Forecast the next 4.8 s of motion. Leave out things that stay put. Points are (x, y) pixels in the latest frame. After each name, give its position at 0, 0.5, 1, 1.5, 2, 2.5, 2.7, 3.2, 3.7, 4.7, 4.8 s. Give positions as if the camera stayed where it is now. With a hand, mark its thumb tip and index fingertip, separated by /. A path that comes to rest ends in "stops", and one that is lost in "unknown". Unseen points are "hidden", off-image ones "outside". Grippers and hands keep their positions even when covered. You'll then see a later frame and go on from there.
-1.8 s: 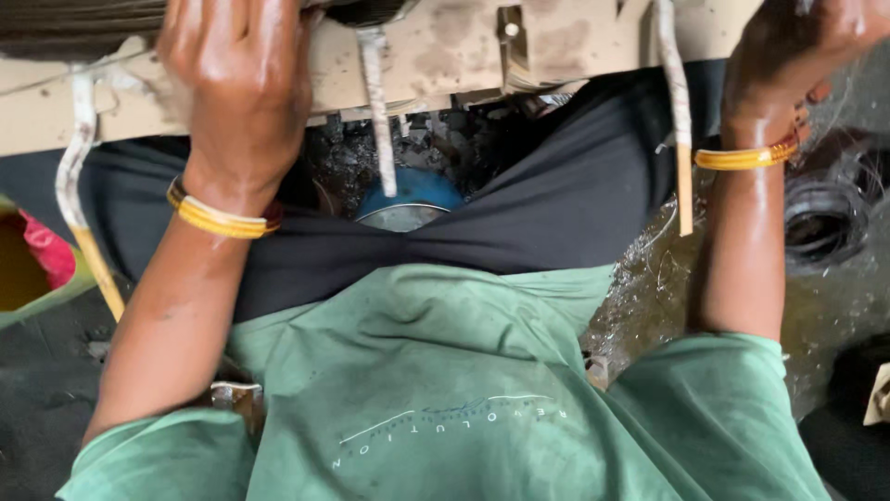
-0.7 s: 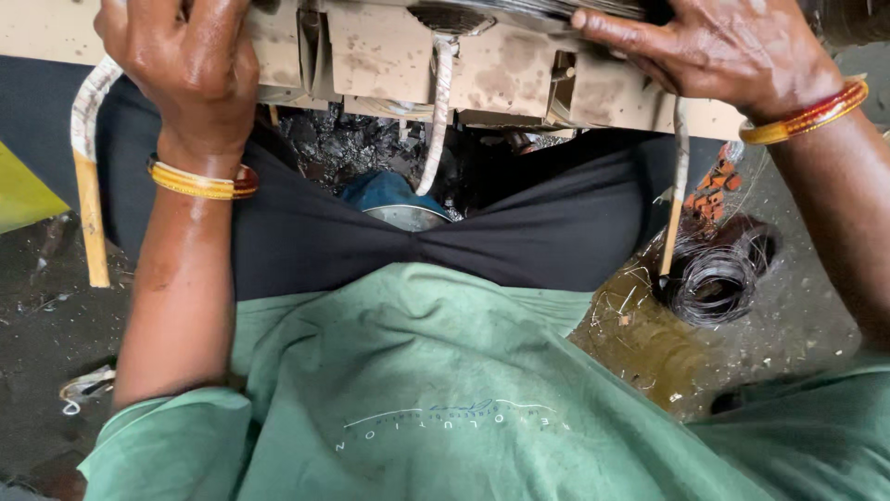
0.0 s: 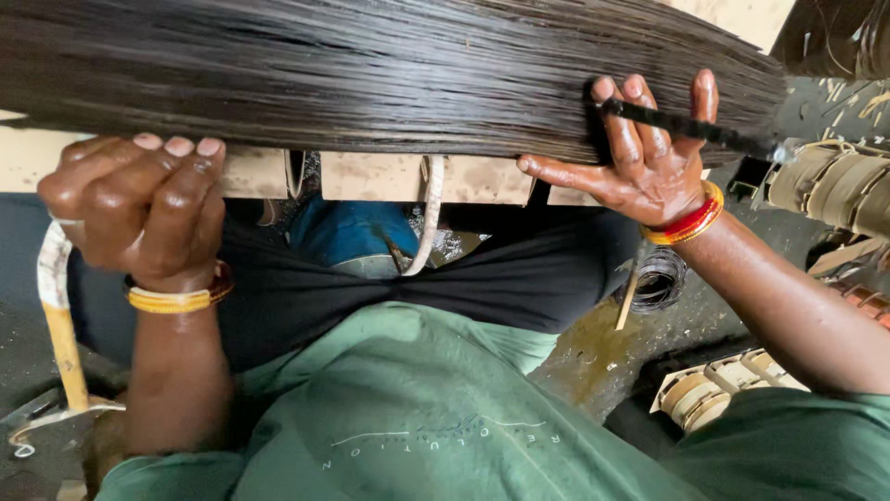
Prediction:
stack of notched grey metal plates: hidden hidden (606, 101) (568, 98) (569, 94) (568, 96) (582, 84) (613, 75) (625, 84) (815, 217) (865, 249)
small black metal strip: (681, 127) (712, 134) hidden hidden hidden hidden hidden (739, 143) stops
left hand: (215, 147)/(219, 158) (151, 95)/(169, 120) (312, 186)/(318, 186) (232, 189)/(215, 165) (276, 188)/(275, 177) (295, 193)/(298, 184) (333, 191)/(339, 181) (413, 186)/(425, 179) (422, 189)/(436, 179) (741, 286)/(726, 197) (776, 313)/(768, 213)
right hand: (561, 167)/(525, 147) (547, 135)/(491, 137) (620, 172)/(635, 170) (535, 145)/(564, 142) (534, 147)/(560, 141) (535, 149)/(557, 142) (545, 149)/(579, 136) (575, 124)/(603, 126) (606, 136)/(615, 131) (663, 269)/(719, 280) (666, 283)/(731, 306)

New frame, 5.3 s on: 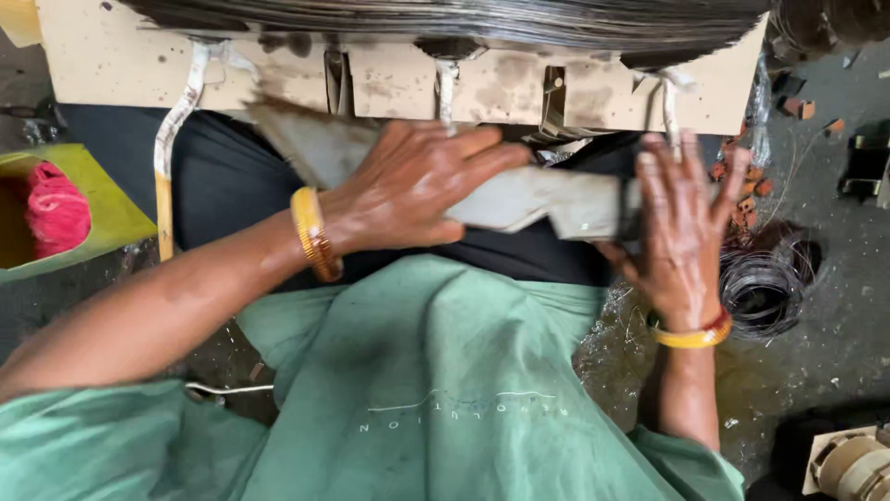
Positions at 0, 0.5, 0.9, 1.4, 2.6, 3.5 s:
stack of notched grey metal plates: (480, 184) (452, 139) (451, 141) (452, 140) (454, 136) (453, 145)
left hand: (452, 221)/(515, 146) (390, 169)/(422, 102) (447, 183)/(438, 103) (444, 179)/(437, 103) (440, 178)/(445, 99) (446, 181)/(438, 111)
right hand: (596, 247)/(647, 161) (536, 187)/(545, 105) (480, 184)/(503, 114) (481, 172)/(496, 111) (472, 173)/(492, 106) (472, 175)/(496, 113)

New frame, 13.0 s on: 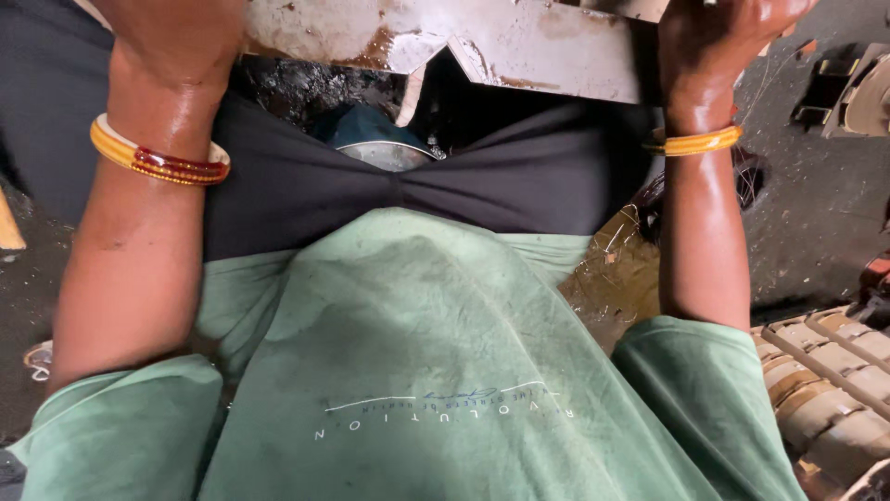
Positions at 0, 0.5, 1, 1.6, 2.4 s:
stack of notched grey metal plates: (445, 31) (445, 31) (445, 31) (449, 6) (437, 5)

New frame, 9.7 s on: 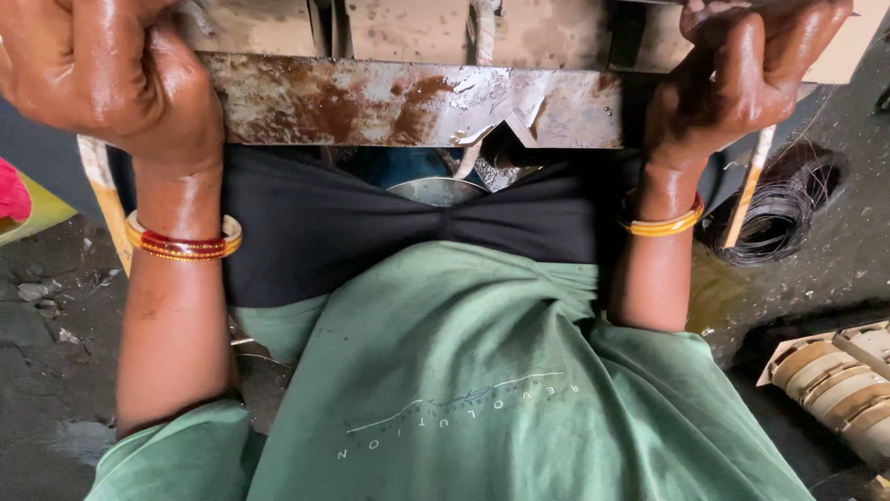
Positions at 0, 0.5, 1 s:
left hand: (140, 16)/(159, 11) (192, 7)/outside (419, 110)/(404, 41)
right hand: (699, 32)/(712, 44) (705, 22)/(717, 20) (621, 80)/(644, 43)

